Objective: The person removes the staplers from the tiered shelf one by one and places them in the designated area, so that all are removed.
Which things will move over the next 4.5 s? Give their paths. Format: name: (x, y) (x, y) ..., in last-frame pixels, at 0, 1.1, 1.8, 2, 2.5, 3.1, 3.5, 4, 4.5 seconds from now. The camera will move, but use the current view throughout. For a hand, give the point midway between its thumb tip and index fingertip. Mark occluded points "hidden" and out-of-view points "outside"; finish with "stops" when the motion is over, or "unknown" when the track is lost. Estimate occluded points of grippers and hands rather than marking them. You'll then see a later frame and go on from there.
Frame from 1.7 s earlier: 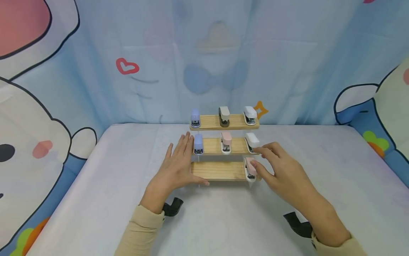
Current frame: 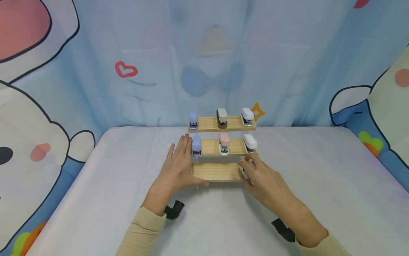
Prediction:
pink mini stapler: (245, 170) (256, 175) (274, 170) (278, 165) (281, 155) (282, 151) (283, 151) (280, 155) (278, 157)
right hand: (252, 171) (259, 173) (274, 166) (279, 162) (284, 153) (285, 150) (286, 148) (284, 153) (283, 157)

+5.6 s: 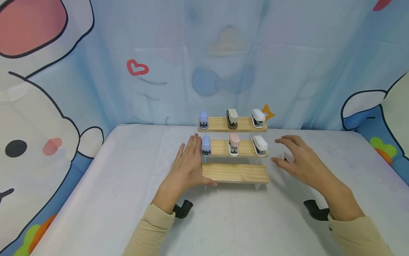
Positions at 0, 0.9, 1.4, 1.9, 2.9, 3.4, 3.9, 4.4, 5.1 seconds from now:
white mini stapler: (259, 145) (259, 145) (260, 147) (262, 149) (268, 148) (273, 147) (281, 145) (290, 145) (303, 146)
right hand: (283, 150) (267, 146) (264, 148) (267, 149) (273, 147) (279, 146) (285, 145) (293, 145) (306, 145)

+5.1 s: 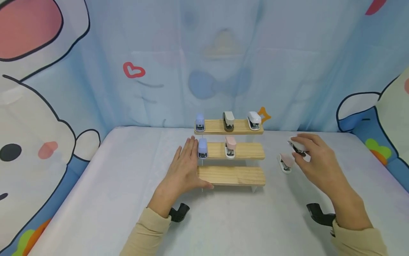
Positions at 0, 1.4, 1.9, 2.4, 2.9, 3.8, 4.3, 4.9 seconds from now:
white mini stapler: (298, 148) (305, 158) (303, 161) stops
right hand: (302, 147) (307, 157) (307, 159) (309, 159) (309, 156) (306, 145) (293, 143) (280, 142)

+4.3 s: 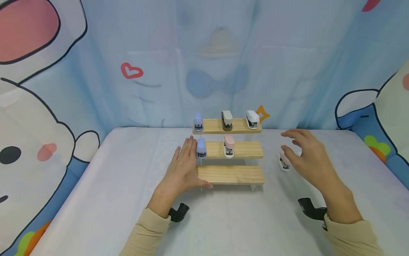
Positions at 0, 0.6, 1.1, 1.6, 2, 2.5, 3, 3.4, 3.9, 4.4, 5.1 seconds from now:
pink mini stapler: (229, 146) (229, 146) (229, 146) (229, 146) (229, 146) (229, 147) (228, 148) (227, 149) (228, 150) (233, 149) (242, 148)
right hand: (291, 142) (279, 141) (268, 141) (252, 141) (246, 142) (237, 146) (237, 147) (235, 149) (235, 149) (240, 148) (247, 147)

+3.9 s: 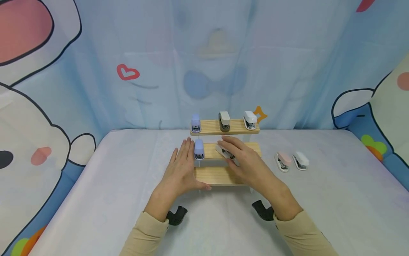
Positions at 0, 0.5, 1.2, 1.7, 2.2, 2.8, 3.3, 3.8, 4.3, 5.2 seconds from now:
pink mini stapler: (226, 151) (231, 150) (239, 149) (249, 148) (262, 148) (277, 146) (289, 147) (304, 146) (317, 147) (323, 155)
right hand: (233, 150) (238, 148) (245, 147) (254, 145) (266, 146) (281, 145) (292, 144) (307, 142) (319, 143) (325, 153)

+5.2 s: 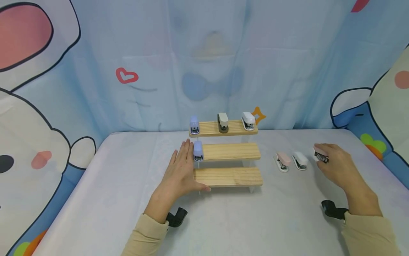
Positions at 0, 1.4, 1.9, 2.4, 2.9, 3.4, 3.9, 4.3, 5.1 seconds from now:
pink mini stapler: (321, 155) (318, 163) stops
lavender-blue mini stapler: (198, 150) (198, 150) (198, 150) (198, 150) (198, 150) (198, 150) (198, 150) (198, 150) (207, 151)
right hand: (324, 153) (318, 148) (306, 145) (293, 145) (275, 145) (254, 146) (229, 150) (215, 151) (214, 153)

